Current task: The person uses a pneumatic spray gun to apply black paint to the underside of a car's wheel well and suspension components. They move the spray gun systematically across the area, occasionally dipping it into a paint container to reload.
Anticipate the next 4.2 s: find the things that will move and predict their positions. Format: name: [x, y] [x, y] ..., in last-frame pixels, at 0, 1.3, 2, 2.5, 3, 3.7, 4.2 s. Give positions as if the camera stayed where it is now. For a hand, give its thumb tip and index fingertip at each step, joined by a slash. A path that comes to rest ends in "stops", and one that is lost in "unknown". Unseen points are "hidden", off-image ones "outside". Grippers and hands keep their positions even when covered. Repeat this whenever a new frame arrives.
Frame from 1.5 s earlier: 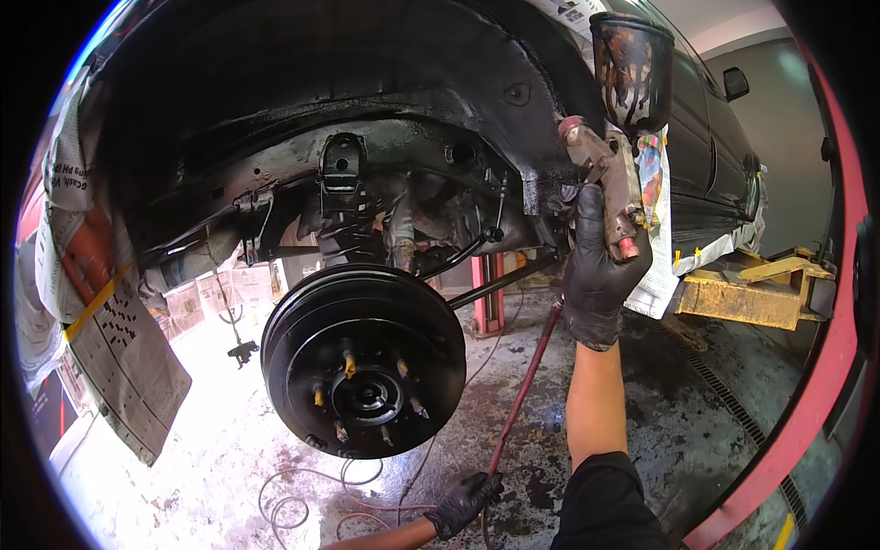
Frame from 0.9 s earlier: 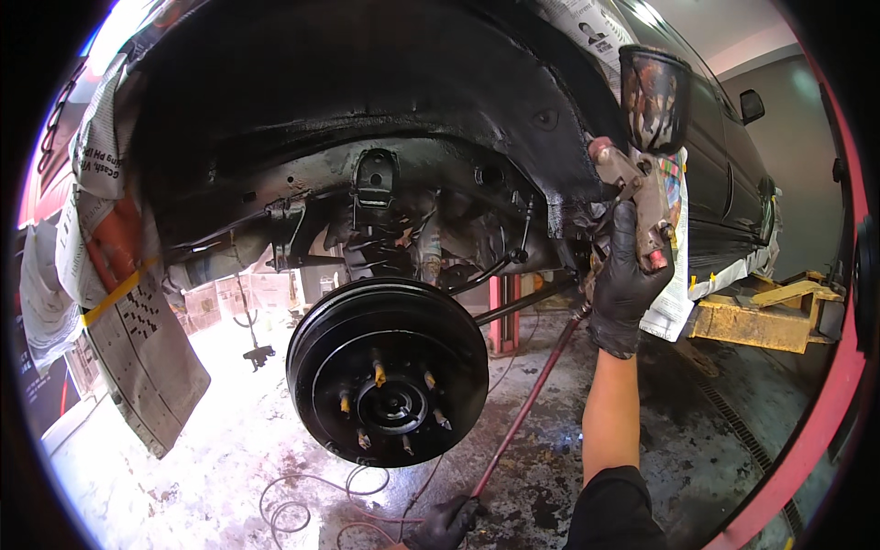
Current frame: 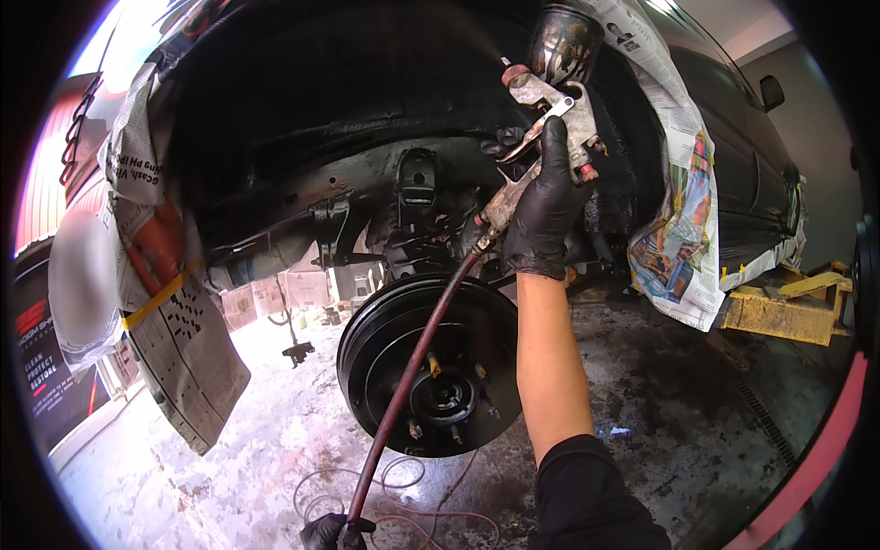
metal spray gun with paint cup: [561, 110] [444, 193] [427, 144] [461, 99] [457, 94] [589, 91] [653, 124]
red air hose: [406, 385] [369, 457] [339, 422] [340, 396] [369, 401] [425, 386] [472, 393]
left hand: [355, 529]/[367, 523] [267, 540]/[281, 544] [237, 502]/[249, 517] [243, 487]/[259, 504] [265, 490]/[285, 498] [312, 476]/[324, 493] [354, 480]/[364, 497]
right hand: [559, 124]/[550, 116] [449, 221]/[434, 199] [419, 171]/[422, 149] [437, 139]/[452, 118] [429, 139]/[449, 114] [564, 118]/[578, 99] [627, 141]/[645, 137]

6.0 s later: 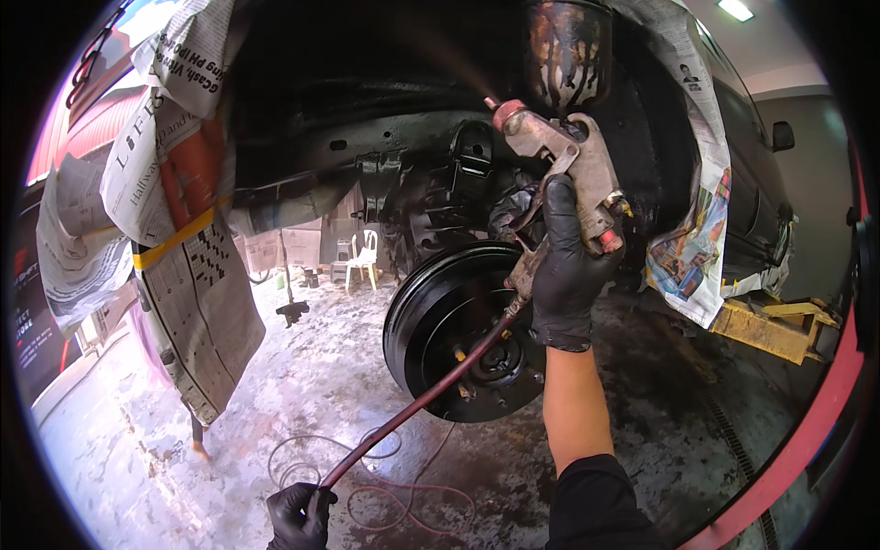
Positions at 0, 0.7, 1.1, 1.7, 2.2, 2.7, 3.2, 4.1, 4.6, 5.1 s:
metal spray gun with paint cup: [572, 151] [643, 161] [691, 184] [706, 197] [694, 195] [715, 216] [722, 232] [730, 236] [727, 266] [718, 245]
red air hose: [419, 403] [457, 390] [499, 386] [534, 384] [528, 384] [549, 392] [557, 399] [569, 404] [580, 420] [571, 413]
left hand: [320, 487]/[330, 503] [349, 472]/[355, 488] [395, 463]/[399, 481] [438, 457]/[441, 472] [435, 457]/[438, 473] [454, 456]/[457, 470] [462, 462]/[463, 469] [475, 465]/[476, 473] [492, 462]/[489, 469] [485, 460]/[489, 467]
right hand: [552, 186]/[557, 159] [623, 189]/[628, 176] [674, 205]/[679, 196] [690, 214]/[692, 204] [680, 213]/[684, 201] [697, 238]/[702, 227] [704, 250]/[709, 239] [711, 256]/[716, 243] [712, 283]/[715, 271] [696, 260]/[705, 247]

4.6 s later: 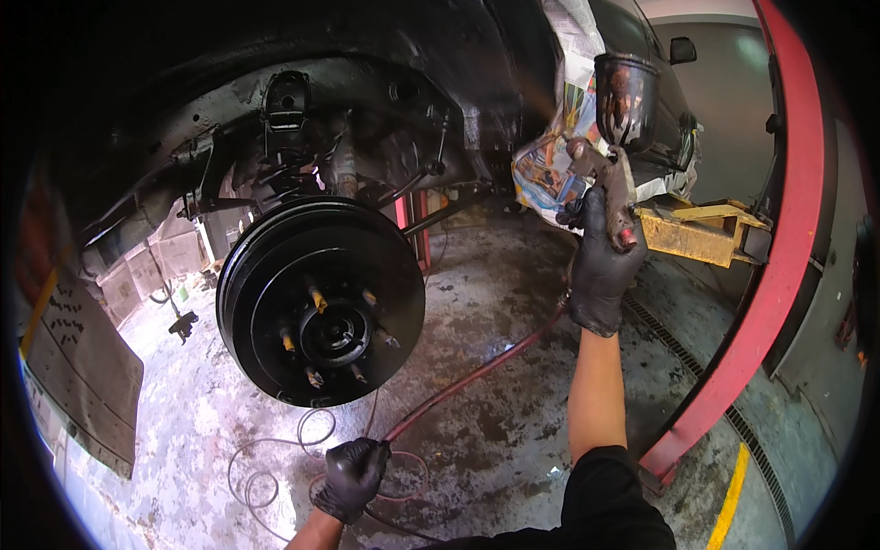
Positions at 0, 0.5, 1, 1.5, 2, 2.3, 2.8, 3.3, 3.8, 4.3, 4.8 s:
metal spray gun with paint cup: [613, 172] [593, 146] [533, 136] [417, 106] [408, 149] [437, 181] [486, 175] [504, 221] [479, 256] [455, 281] [388, 277]
red air hose: [476, 374] [463, 368] [422, 402] [392, 418] [371, 418] [376, 421] [389, 414] [424, 414] [505, 470] stops
left hand: [382, 448]/[383, 455] [376, 446]/[383, 451] [331, 462]/[329, 466] [296, 467]/[294, 465] [282, 456]/[288, 459] [287, 457]/[290, 459] [298, 457]/[296, 456] [345, 476]/[344, 441] [524, 391]/[504, 321] [499, 355]/[481, 320] [404, 338]/[406, 316]
right hand: [593, 195]/[598, 180] [562, 169]/[574, 152] [490, 178]/[522, 152] [379, 159]/[425, 125] [381, 203]/[421, 149] [407, 224]/[442, 176] [445, 221]/[474, 193] [451, 257]/[505, 208] [450, 335]/[504, 252] [435, 376]/[476, 273] [452, 419]/[468, 306]

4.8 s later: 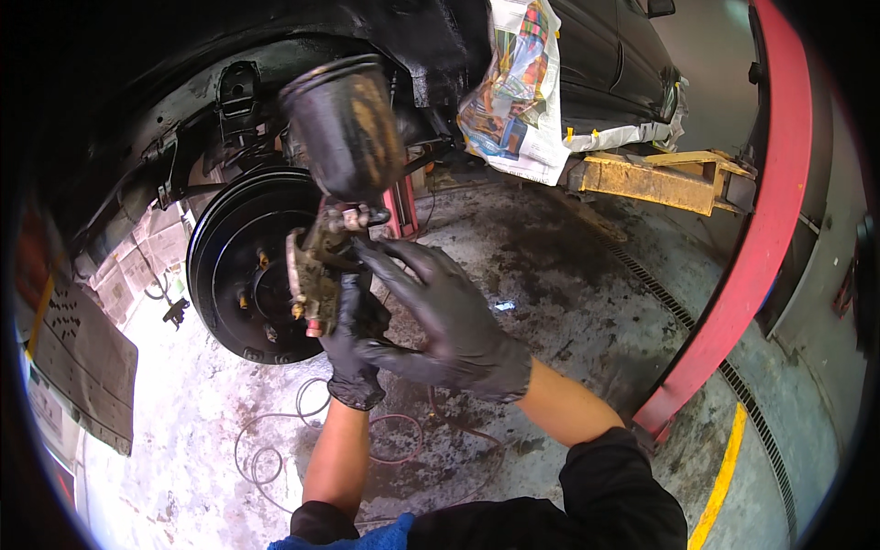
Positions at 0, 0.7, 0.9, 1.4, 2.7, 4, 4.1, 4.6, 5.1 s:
metal spray gun with paint cup: [327, 234] [395, 288] [393, 294] [364, 264] [243, 187] [226, 176] [216, 166] [220, 173] [245, 192]
left hand: [343, 289]/[349, 269] [397, 333]/[400, 314] [397, 334]/[394, 312] [376, 300]/[351, 273] [240, 230]/[235, 220] [218, 221]/[225, 208] [208, 214]/[221, 206] [206, 220]/[223, 210] [233, 239]/[243, 225]
right hand: [376, 360]/[381, 249] [411, 207]/[425, 147] [395, 232]/[416, 153] [461, 189]/[470, 125] [519, 417]/[514, 414] [509, 438]/[508, 442] stops

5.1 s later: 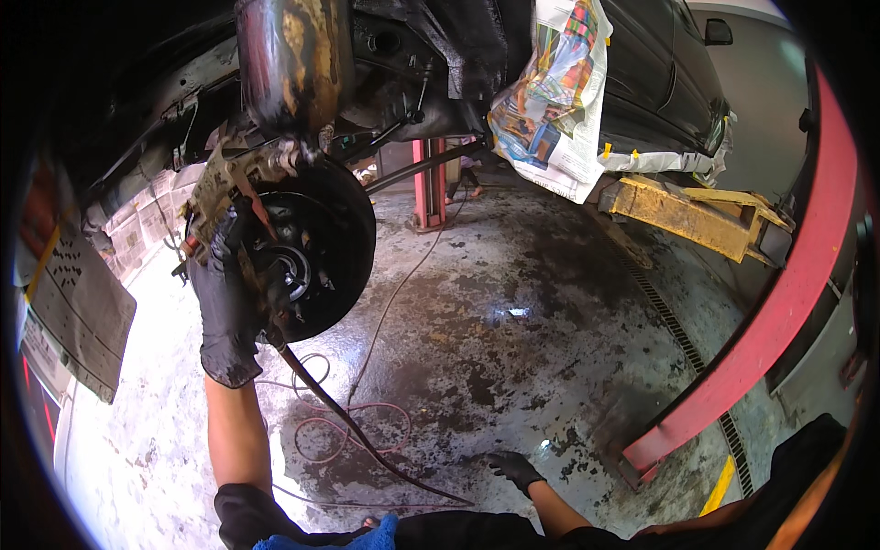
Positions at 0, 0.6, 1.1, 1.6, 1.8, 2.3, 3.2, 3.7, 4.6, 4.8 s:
metal spray gun with paint cup: [245, 168] [236, 148] [270, 219] [390, 152] [419, 141] [465, 181] [464, 184] [508, 132] [458, 50] [461, 23]
left hand: [226, 215]/[240, 201] [217, 198]/[234, 190] [272, 264]/[284, 257] [422, 239]/[358, 184] [469, 256]/[393, 172] [443, 96]/[381, 80] [518, 59]/[479, 61] [332, 180]/[304, 106] [379, 392]/[390, 343] [452, 390]/[440, 342]
right hand: [487, 457]/[487, 459] [483, 459]/[482, 462] [477, 397]/[480, 374] [364, 293]/[386, 175] [391, 257]/[414, 159] [454, 242]/[454, 205] [444, 247]/[464, 199] [484, 177]/[501, 151] [429, 76]/[448, 61] [431, 50]/[454, 38]

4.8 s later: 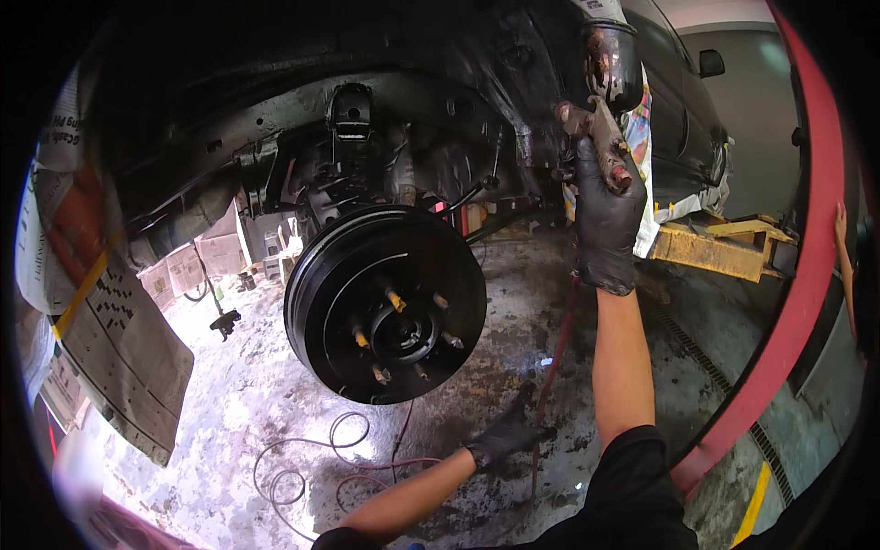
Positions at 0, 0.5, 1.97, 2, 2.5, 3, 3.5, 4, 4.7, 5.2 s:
metal spray gun with paint cup: [600, 124] [593, 92] [524, 51] [528, 51] [511, 37] [424, 43] [548, 48] [514, 35] [352, 100] [457, 78]
red air hose: [553, 368] [538, 319] [473, 340] [476, 340] [461, 343] [427, 360] [463, 347] [443, 358] [403, 398] [414, 381]
left hand: [553, 428]/[531, 389] [532, 422]/[532, 420] [467, 467]/[466, 461] [467, 468]/[467, 461] [456, 469]/[455, 462] [434, 482]/[434, 477] [444, 478]/[443, 469] [435, 483]/[436, 477] [409, 507]/[410, 504] [412, 499]/[412, 496]
right hand: [582, 145]/[587, 132] [577, 115]/[578, 103] [504, 76]/[511, 60] [506, 75]/[517, 60] [489, 64]/[498, 47] [413, 81]/[417, 57] [530, 67]/[539, 57] [499, 75]/[511, 56] [352, 144]/[359, 103] [438, 117]/[451, 97]

